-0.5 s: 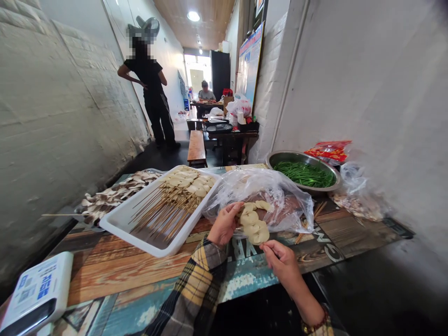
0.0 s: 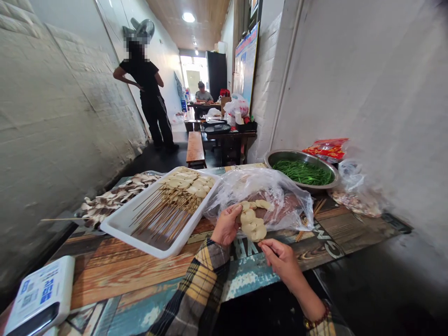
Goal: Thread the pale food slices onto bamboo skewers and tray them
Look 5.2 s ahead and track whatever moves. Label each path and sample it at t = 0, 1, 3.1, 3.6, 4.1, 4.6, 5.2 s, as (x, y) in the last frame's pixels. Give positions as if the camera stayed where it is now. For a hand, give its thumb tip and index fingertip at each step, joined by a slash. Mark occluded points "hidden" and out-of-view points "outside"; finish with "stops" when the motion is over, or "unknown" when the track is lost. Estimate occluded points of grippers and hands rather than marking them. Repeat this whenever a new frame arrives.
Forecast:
bamboo skewer loaded with pale slices: (254, 228) (257, 223) (181, 193) hidden hidden hidden hidden
left hand: (245, 205)/(249, 206) (261, 225)/(264, 218) (250, 211)/(250, 216) (248, 211)/(250, 215) (251, 207)/(252, 208) stops
right hand: (262, 245)/(258, 249) (267, 244)/(263, 244) (167, 213)/(172, 222) (179, 254)/(183, 262) (259, 231)/(257, 239) (315, 223)/(309, 222) (304, 234)/(298, 233)

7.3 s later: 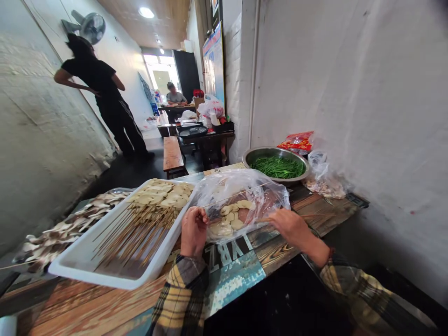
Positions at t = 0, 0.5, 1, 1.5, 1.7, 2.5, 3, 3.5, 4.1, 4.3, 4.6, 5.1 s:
bamboo skewer: (253, 221) (249, 206) (274, 202) (268, 233) (268, 236) (269, 239) (270, 241) (266, 265) (265, 265) (262, 270) stops
clear plastic bag of slices: (242, 199) (242, 199) (231, 201) (235, 199) stops
left hand: (202, 209)/(201, 214) (216, 211)/(215, 216) (229, 218)/(232, 218) (214, 216)/(210, 203) (218, 214)/(217, 204) (235, 196)/(237, 199) (220, 218)/(221, 212) (217, 221)/(220, 216) (225, 214)/(222, 214) (228, 216)/(226, 213) stops
right hand: (272, 221)/(271, 222) (271, 224)/(263, 214) (274, 202)/(268, 200) (254, 222)/(246, 216) (255, 222)/(247, 215) (256, 215)/(248, 210) (254, 218)/(245, 214) (247, 236)/(238, 232) (248, 239)/(239, 234) (247, 244)/(237, 237) stops

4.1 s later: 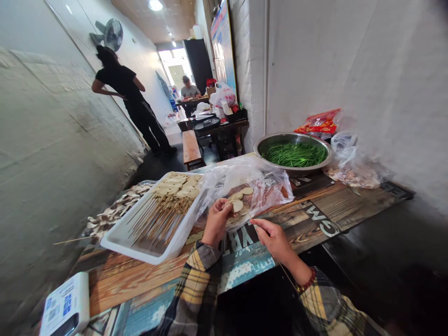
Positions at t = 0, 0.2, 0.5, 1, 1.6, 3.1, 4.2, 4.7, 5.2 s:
bamboo skewer: (274, 254) (270, 258) (271, 257) (269, 257) (268, 257) (269, 257) (269, 255) (269, 255) (260, 242)
pale food slice: (237, 205) (236, 208) (237, 206) (237, 206) (237, 205) (239, 210) (242, 210) (245, 213) (238, 209)
left hand: (233, 204)/(231, 204) (235, 206)/(234, 203) (234, 206)/(232, 206) (236, 207)/(232, 205) (235, 207)/(232, 205) (236, 208)/(233, 209) (239, 210)/(236, 210) (244, 213)/(241, 212) (237, 207)/(241, 212)
right hand: (257, 228)/(249, 223) (255, 233)/(246, 225) (256, 233)/(247, 227) (255, 234)/(246, 225) (254, 234)/(245, 225) (254, 235)/(245, 227) (254, 232)/(247, 227) (255, 230)/(251, 232) (252, 232)/(249, 236)

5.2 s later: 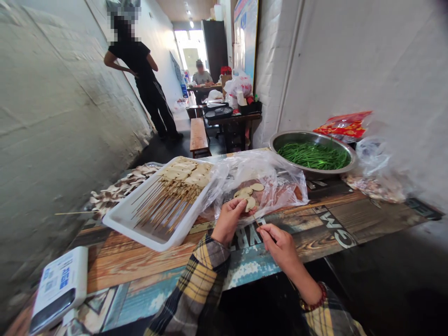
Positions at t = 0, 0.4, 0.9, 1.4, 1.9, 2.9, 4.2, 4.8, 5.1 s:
pale food slice: (250, 203) (257, 208) (265, 214) (267, 214) (264, 213) (255, 222) stops
left hand: (250, 201)/(252, 207) (257, 206)/(260, 213) (250, 202)/(253, 202) (240, 202)/(240, 201) (239, 201)/(241, 200) (240, 201)/(237, 197) (238, 200)/(236, 196) (241, 202)/(239, 199) (243, 204)/(241, 200)
right hand: (262, 230)/(257, 233) (264, 230)/(260, 233) (269, 226)/(264, 227) (270, 226)/(264, 227) (270, 225)/(263, 226) (262, 235)/(256, 234) stops

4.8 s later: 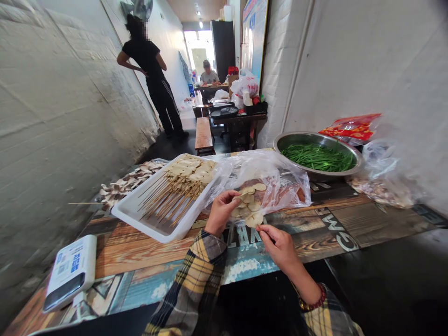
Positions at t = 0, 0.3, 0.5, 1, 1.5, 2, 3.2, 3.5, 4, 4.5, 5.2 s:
pale food slice: (246, 193) (248, 194) (247, 199) (244, 199) (246, 201) (247, 201) (253, 202) (248, 201) (248, 201) (252, 203) (257, 209)
left hand: (243, 200)/(241, 196) (245, 201)/(244, 198) (246, 202)/(245, 199) (242, 198)/(240, 197) (244, 201)/(241, 200) (245, 201)/(243, 201) (252, 203)/(253, 201) (250, 202)/(251, 203) (249, 201)/(248, 206) (253, 203)/(251, 211) (259, 210)/(256, 216)

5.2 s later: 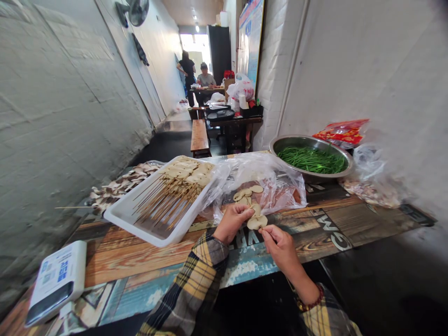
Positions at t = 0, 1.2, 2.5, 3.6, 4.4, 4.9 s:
bamboo skewer: (268, 241) (277, 238) (275, 237) (265, 243) stops
pale food slice: (258, 222) (271, 214) (269, 214) (254, 224) stops
pale food slice: (255, 211) (268, 202) (266, 203) (248, 214) stops
pale food slice: hidden hidden (232, 212) (236, 196) stops
left hand: (257, 211)/(254, 218) (237, 213)/(236, 205) (227, 209)/(231, 208) (233, 198)/(233, 196) stops
right hand: (263, 231)/(259, 237) (274, 224)/(269, 227) (272, 225)/(267, 225) (260, 236)/(255, 238) stops

